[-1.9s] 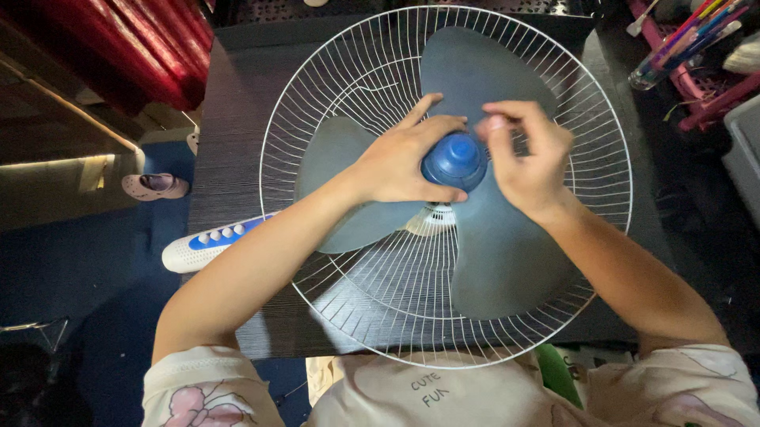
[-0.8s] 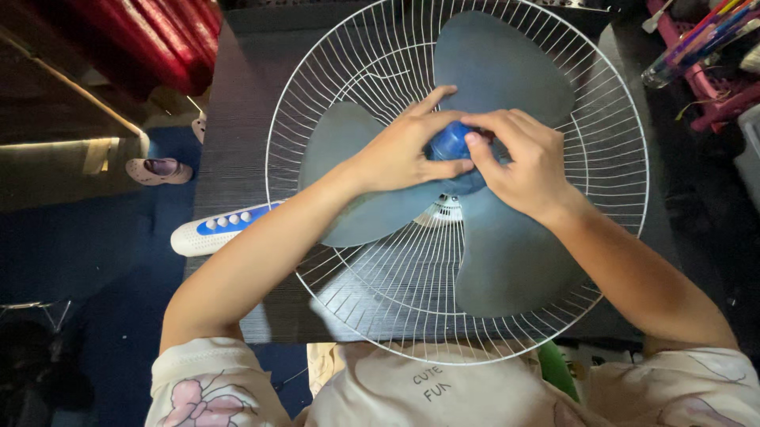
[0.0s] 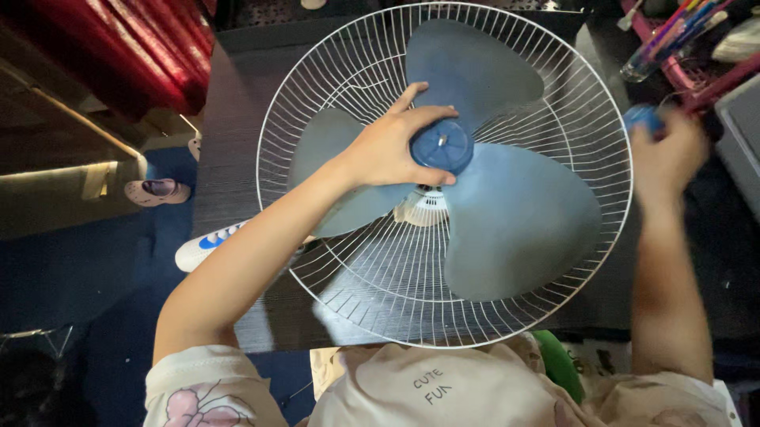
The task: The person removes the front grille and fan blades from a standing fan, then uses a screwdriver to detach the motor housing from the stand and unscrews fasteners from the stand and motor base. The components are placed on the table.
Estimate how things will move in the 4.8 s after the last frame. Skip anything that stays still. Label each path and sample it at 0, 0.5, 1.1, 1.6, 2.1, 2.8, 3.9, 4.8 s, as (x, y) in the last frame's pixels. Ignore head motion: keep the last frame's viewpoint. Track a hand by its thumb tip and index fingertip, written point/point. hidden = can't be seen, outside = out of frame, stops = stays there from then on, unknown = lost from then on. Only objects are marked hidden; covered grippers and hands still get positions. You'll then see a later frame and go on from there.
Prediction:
blue blade cap: (642, 120) (589, 175) stops
blue three-blade fan rotor: (443, 145) (450, 143) (388, 24) (201, 107) (259, 147) (266, 136) stops
left hand: (445, 186)/(452, 117) (449, 183)/(457, 117) (383, 57)/(365, 3) (220, 129)/(184, 87) (281, 138)/(257, 84) (407, 218)/(419, 141) (413, 193)/(418, 123) (414, 187)/(421, 109)
right hand: (637, 131)/(645, 133) (644, 118)/(655, 92) (654, 71)/(650, 9) (647, 113)/(669, 67) (621, 143)/(636, 116) (444, 197)/(442, 127) (464, 149)/(460, 90) (465, 156)/(477, 74)

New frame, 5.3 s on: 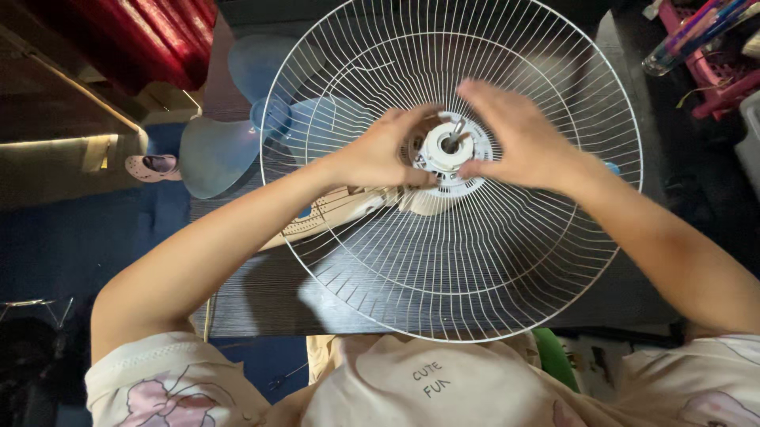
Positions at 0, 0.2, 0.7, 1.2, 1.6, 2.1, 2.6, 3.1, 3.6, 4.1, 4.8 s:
white wire fan grille: (450, 154) (450, 154) (450, 154) (450, 154) (450, 154) (450, 154) (450, 154) (447, 152) (304, 26) (257, 102) (267, 99)
white plastic lock ring: (449, 147) (451, 147) (448, 147) (451, 139) (450, 142) (516, 93) (608, 163) (611, 168) (603, 170) stops
left hand: (433, 182)/(446, 97) (414, 155)/(422, 101) (411, 137)/(412, 87) (421, 142)/(425, 83) (417, 134)/(416, 82) (426, 143)/(420, 58) (257, 132)/(262, 127) (293, 181)/(311, 154) (135, 161)/(174, 123) (155, 163)/(168, 149) (182, 144)/(126, 139)
right hand: (463, 174)/(468, 86) (472, 155)/(482, 66) (482, 121)/(491, 54) (475, 128)/(481, 58) (471, 136)/(463, 80) (496, 143)/(513, 63) (580, 184)/(616, 155) (589, 184)/(636, 158) (596, 192)/(657, 171) (605, 202)/(672, 181) (476, 220)/(508, 172)

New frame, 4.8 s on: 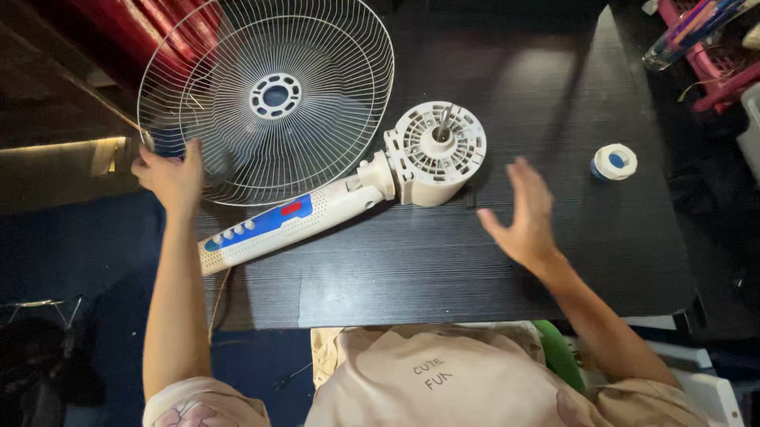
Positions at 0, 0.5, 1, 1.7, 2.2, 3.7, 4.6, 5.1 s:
white fan motor housing: (436, 151) (436, 151) (427, 154) (426, 158) (450, 165) (450, 159) (446, 161) (443, 156)
white fan stand with blue control panel: (289, 222) (279, 225) (260, 232) (273, 262) (343, 313) (357, 312) (354, 317) (360, 312)
black-handled screwdriver: (470, 198) (508, 192) (550, 185) (564, 216) (483, 276) (443, 259) (453, 261) (451, 256)
left hand: (194, 142)/(139, 137) (388, 219)/(371, 141) (353, 225)/(335, 170) (365, 237)/(358, 201) (406, 264)/(393, 222) (412, 260)/(395, 230) (411, 264)/(395, 225) (415, 262)/(399, 220)
right hand: (482, 214)/(514, 167) (474, 193)/(486, 170) (562, 210)/(564, 190) (590, 253)/(585, 232) (512, 294)/(513, 278) (453, 285)/(454, 264) (450, 274)/(447, 249) (459, 269)/(460, 249)

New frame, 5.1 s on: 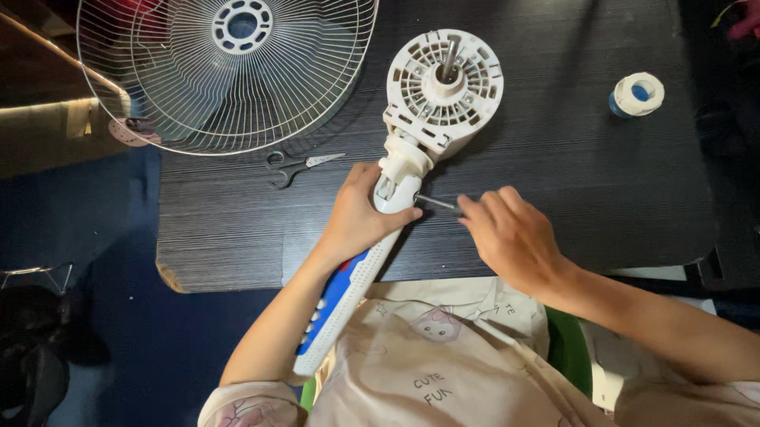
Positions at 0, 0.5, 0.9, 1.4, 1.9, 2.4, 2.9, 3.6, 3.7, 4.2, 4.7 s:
white fan motor housing: (443, 90) (433, 85) (425, 83) (432, 84) (435, 81) (434, 80) (433, 86) (457, 116) (458, 121) (473, 124) (473, 114)
white fan stand with blue control panel: (349, 276) (377, 266) (374, 265) (379, 261) (383, 262) (382, 263) (379, 263) (387, 278) stops
black-handled screwdriver: (452, 208) (461, 205) (476, 212) (488, 216) (492, 205) (491, 210) (489, 212) (514, 217) (516, 217) (555, 225) (474, 162)
left hand: (414, 215)/(396, 168) (400, 199)/(393, 183) (390, 202)/(388, 186) (390, 204)/(389, 192) (392, 199)/(393, 188) (392, 196)/(394, 182) (385, 167)/(438, 181) (434, 185)/(445, 205) (439, 185)/(445, 205) (427, 191)/(441, 207) (431, 214)/(450, 213)
right hand: (462, 221)/(463, 199) (478, 214)/(479, 203) (497, 213)/(492, 190) (528, 241)/(541, 223) (538, 224)/(547, 202) (531, 237)/(544, 209) (531, 230)/(535, 206) (534, 226)/(544, 208) (534, 230)/(547, 212) (585, 240)/(599, 212) (478, 171)/(472, 151)

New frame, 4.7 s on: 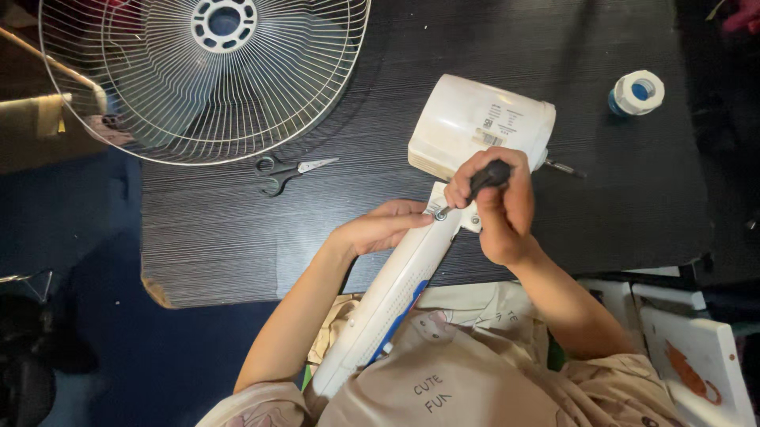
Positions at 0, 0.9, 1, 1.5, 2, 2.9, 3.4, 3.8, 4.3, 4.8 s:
white plastic lock ring: (639, 91) (639, 91) (639, 91) (639, 91) (639, 91) (639, 91) (639, 91) (639, 91) (639, 91) (625, 70)
white fan stand with blue control panel: (387, 294) (382, 287) (382, 281) (385, 285) (378, 295) (378, 295) (378, 295) (379, 300) (375, 304) (372, 305)
black-handled screwdriver: (482, 181) (450, 210) (464, 209) (574, 209) (498, 235) (506, 249) (493, 271) (536, 278) (606, 141) (620, 106)
small metal nut: (438, 213) (438, 213) (438, 213) (438, 213) (395, 222) (311, 237) (402, 234) (519, 249) (601, 123) (609, 124)
left hand: (429, 221)/(448, 218) (433, 237)/(449, 224) (432, 232)/(451, 215) (428, 202)/(443, 205) (346, 224)/(327, 184) (305, 249)/(309, 232) (389, 241)/(389, 235) (486, 258)/(490, 241) (455, 235)/(459, 186) (454, 241)/(458, 187)
right hand: (487, 193)/(480, 168) (420, 209)/(433, 201) (436, 210)/(446, 200) (542, 195)/(542, 201) (474, 223)/(476, 214) (483, 236)/(487, 229) (462, 262)/(469, 239) (516, 250)/(526, 235) (590, 134)/(605, 122) (610, 112)/(622, 82)

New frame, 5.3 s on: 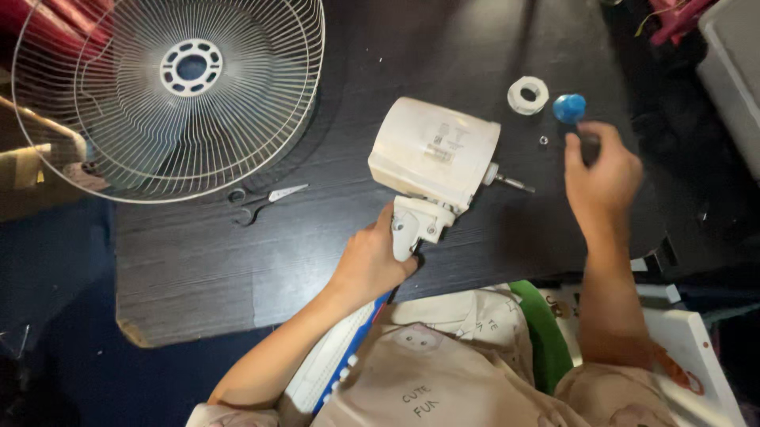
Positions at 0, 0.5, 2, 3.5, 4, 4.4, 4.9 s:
white fan motor housing: (435, 153) (412, 140) (385, 120) (348, 109) (358, 98) stops
white fan stand with blue control panel: (353, 324) (352, 322) (342, 317) (335, 326) (303, 359) (314, 338) (339, 319)
black-handled screwdriver: (589, 148) (448, 252) (550, 150) hidden hidden hidden hidden
metal bolt: hidden (418, 238) (537, 137) (535, 152) stops
left hand: (414, 260)/(393, 199) (408, 258)/(393, 198) (378, 248)/(374, 211) (367, 279)/(333, 209) (333, 330)/(309, 245) (322, 304)/(324, 238) (344, 277)/(351, 225)
right hand: (572, 136)/(583, 128) (425, 251)/(431, 220) (537, 148)/(549, 142) (396, 184)/(350, 156) (405, 167)/(360, 145) (404, 165)/(367, 131) (371, 209)/(378, 180)

